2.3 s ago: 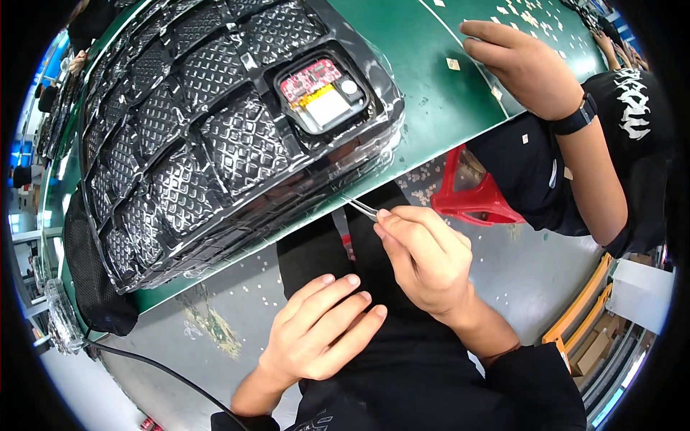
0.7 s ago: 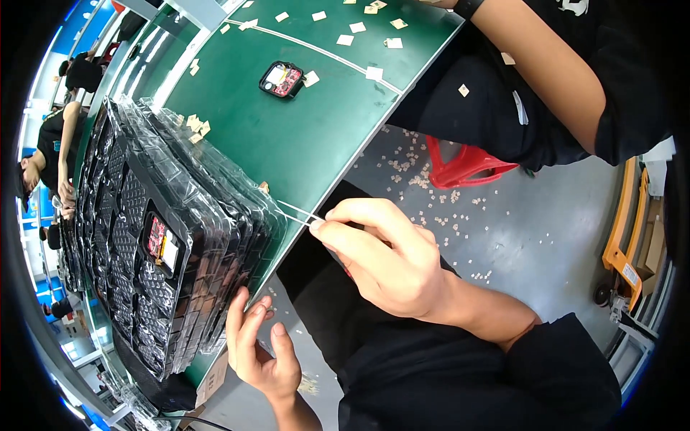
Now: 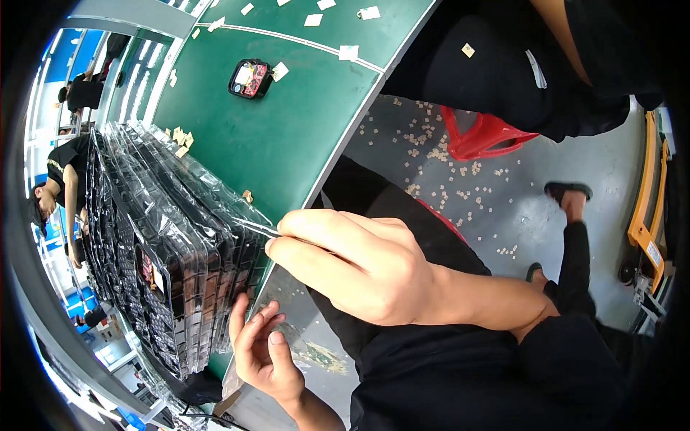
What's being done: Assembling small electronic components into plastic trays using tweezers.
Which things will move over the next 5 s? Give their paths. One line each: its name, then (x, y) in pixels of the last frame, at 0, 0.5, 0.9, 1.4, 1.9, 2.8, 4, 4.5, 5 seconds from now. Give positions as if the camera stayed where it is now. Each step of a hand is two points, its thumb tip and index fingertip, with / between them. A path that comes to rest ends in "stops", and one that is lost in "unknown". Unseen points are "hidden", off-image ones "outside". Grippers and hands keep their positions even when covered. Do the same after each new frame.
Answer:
metal tweezers: (274, 234) (263, 238) (251, 258) (236, 261) (232, 257) (222, 266) (303, 259) (283, 256) (281, 241)
left hand: (274, 330)/(256, 311) (276, 333)/(259, 312) (278, 333)/(260, 313) (279, 333)/(261, 314) (190, 335)/(161, 320) (164, 360)/(147, 343) (223, 320)/(154, 295) (213, 305)/(136, 268) (208, 308)/(135, 269)
right hand: (306, 269)/(286, 241) (299, 277)/(282, 252) (296, 294)/(272, 264) (278, 304)/(249, 271) (278, 294)/(252, 261) (272, 298)/(244, 270) (337, 271)/(321, 256) (325, 275)/(302, 257) (321, 262)/(300, 244)

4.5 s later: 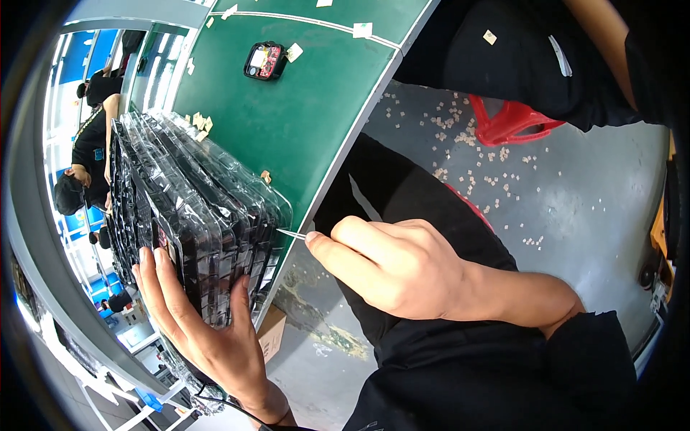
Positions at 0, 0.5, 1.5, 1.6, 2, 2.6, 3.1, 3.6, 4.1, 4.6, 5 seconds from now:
metal tweezers: (304, 237) (302, 222) (277, 232) (276, 232) (269, 232) (268, 241) (255, 249) (244, 247) (224, 259) (308, 217) (320, 220)
right hand: (345, 257)/(323, 238) (342, 244)/(321, 226) (322, 255)/(299, 234) (322, 255)/(298, 233) (315, 257)/(293, 232) (315, 272)/(300, 241) (309, 276)/(287, 247) (296, 275)/(275, 246) (280, 281)/(258, 259) (365, 231)/(324, 215) (356, 235)/(341, 219)

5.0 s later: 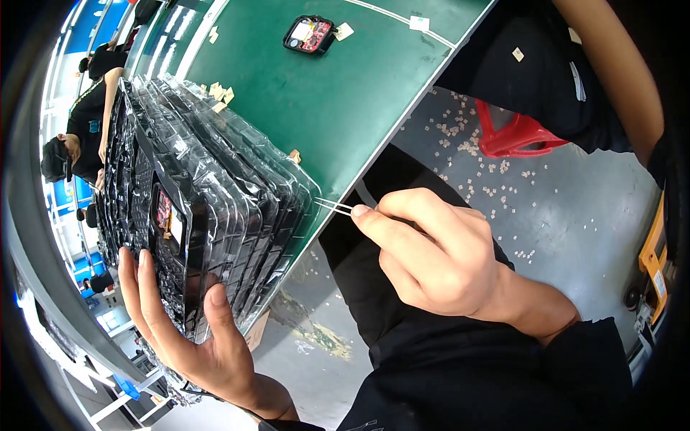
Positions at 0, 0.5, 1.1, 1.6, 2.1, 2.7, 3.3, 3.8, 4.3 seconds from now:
metal tweezers: (348, 210) (336, 217) (321, 231) (303, 215) (300, 242) (273, 261) (347, 58) hidden hidden
black module with red circuit board: (309, 34) (309, 34) (309, 34) (309, 34) (309, 34) (309, 34) (309, 34) (330, 45) (330, 288)
left hand: (209, 278)/(140, 249) (214, 274)/(141, 248) (214, 275)/(140, 248) (205, 277)/(140, 247) (206, 276)/(141, 245) (216, 276)/(145, 247) (333, 351)/(299, 336) (402, 366)/(393, 369) (328, 397)/(302, 349)
right hand: (384, 229)/(374, 211) (384, 236)/(359, 220) (363, 253)/(351, 227) (354, 248)/(340, 214) (350, 255)/(326, 239) (330, 278)/(303, 263) (385, 87)/(342, 43) (338, 78)/(352, 51) (359, 306)/(375, 255)

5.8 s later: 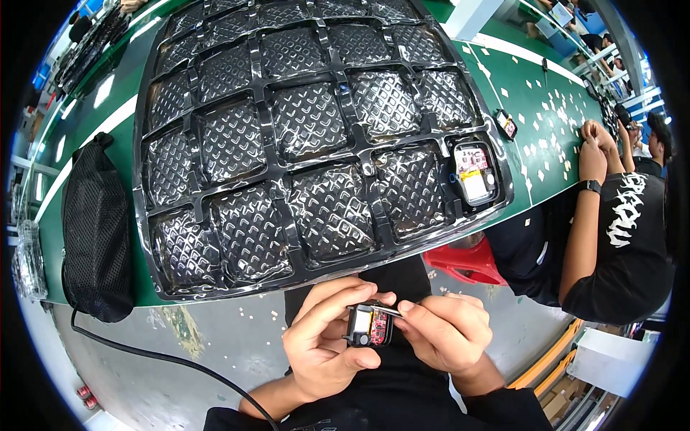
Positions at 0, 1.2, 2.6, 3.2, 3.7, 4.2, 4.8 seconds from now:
metal tweezers: (392, 311) (392, 311) (391, 314) (390, 312) (474, 271) (513, 192) (501, 179)
black module with red circuit board: (370, 325) (365, 325) (365, 326) (370, 326) (371, 365) (424, 264) (393, 194)
left hand: (381, 370)/(368, 285) (383, 365)/(362, 283) (385, 365)/(366, 285) (382, 366)/(359, 282) (394, 417)/(358, 349) (454, 289)/(445, 241) (420, 253)/(414, 199)
right hand: (392, 319)/(402, 304) (391, 319)/(401, 305) (392, 319)/(399, 308) (401, 316)/(402, 307) (461, 272)/(477, 261) (503, 178)/(516, 162) (492, 173)/(502, 163)

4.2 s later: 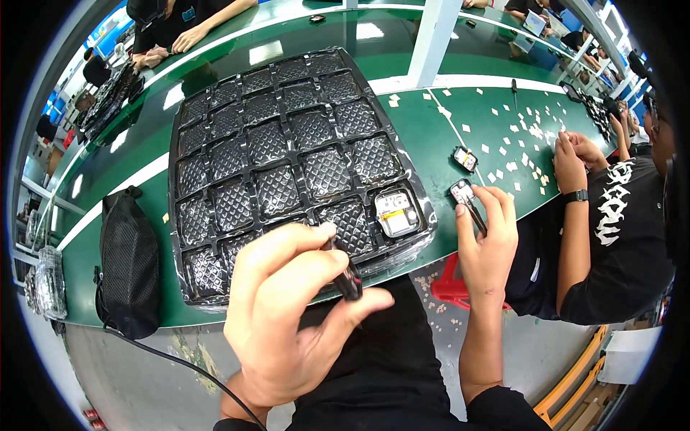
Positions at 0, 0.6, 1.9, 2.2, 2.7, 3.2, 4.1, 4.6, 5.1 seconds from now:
metal tweezers: (477, 219) (468, 209) (409, 318) (395, 316) (396, 319) (394, 315) (435, 295) (460, 235) (466, 190)
black module with red circuit board: (345, 274) (345, 234) stops
black module with red circuit board: (463, 193) (462, 192) (372, 326) (374, 324) (375, 327) (375, 324) (366, 365) (290, 258) (289, 250)
left hand: (385, 296)/(340, 255) (373, 275)/(356, 235) (373, 348)/(365, 298) (378, 348)/(363, 299) (384, 353)/(366, 304) (383, 348)/(365, 302) (378, 390)/(354, 350) (303, 274)/(289, 258) (309, 281)/(296, 256)
right hand: (465, 208)/(477, 191) (458, 205)/(468, 194) (392, 342)/(406, 308) (399, 320)/(403, 310) (395, 323)/(401, 314) (396, 318)/(403, 309) (429, 297)/(439, 287) (455, 236)/(462, 228) (461, 193)/(464, 182)

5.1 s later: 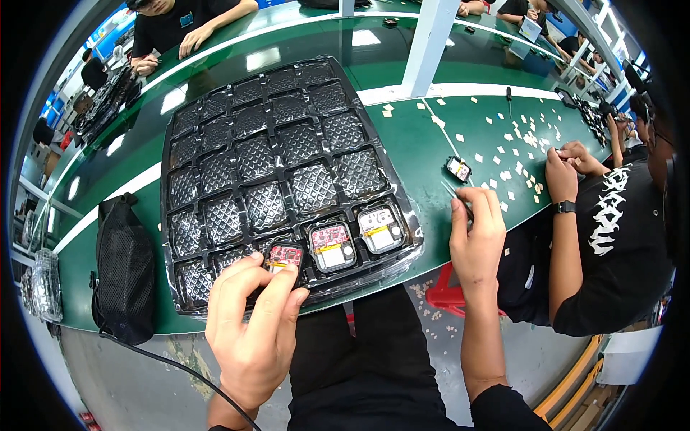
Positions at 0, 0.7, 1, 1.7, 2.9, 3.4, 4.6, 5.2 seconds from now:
metal tweezers: (460, 201) (452, 305) (439, 362) (384, 329) stops
black module with red circuit board: (458, 169) (454, 211) (399, 341) (358, 336) stops
left hand: (303, 293)/(290, 269) (307, 368)/(270, 347) (380, 389)/(376, 314) (348, 362)/(353, 312) (368, 367)/(354, 316) (373, 365)/(356, 315) (369, 362)/(357, 313) (368, 361)/(359, 314)
right hand: (455, 204)/(459, 193) (445, 227)/(466, 212) (388, 373)/(424, 331) (392, 330)/(392, 321) stops

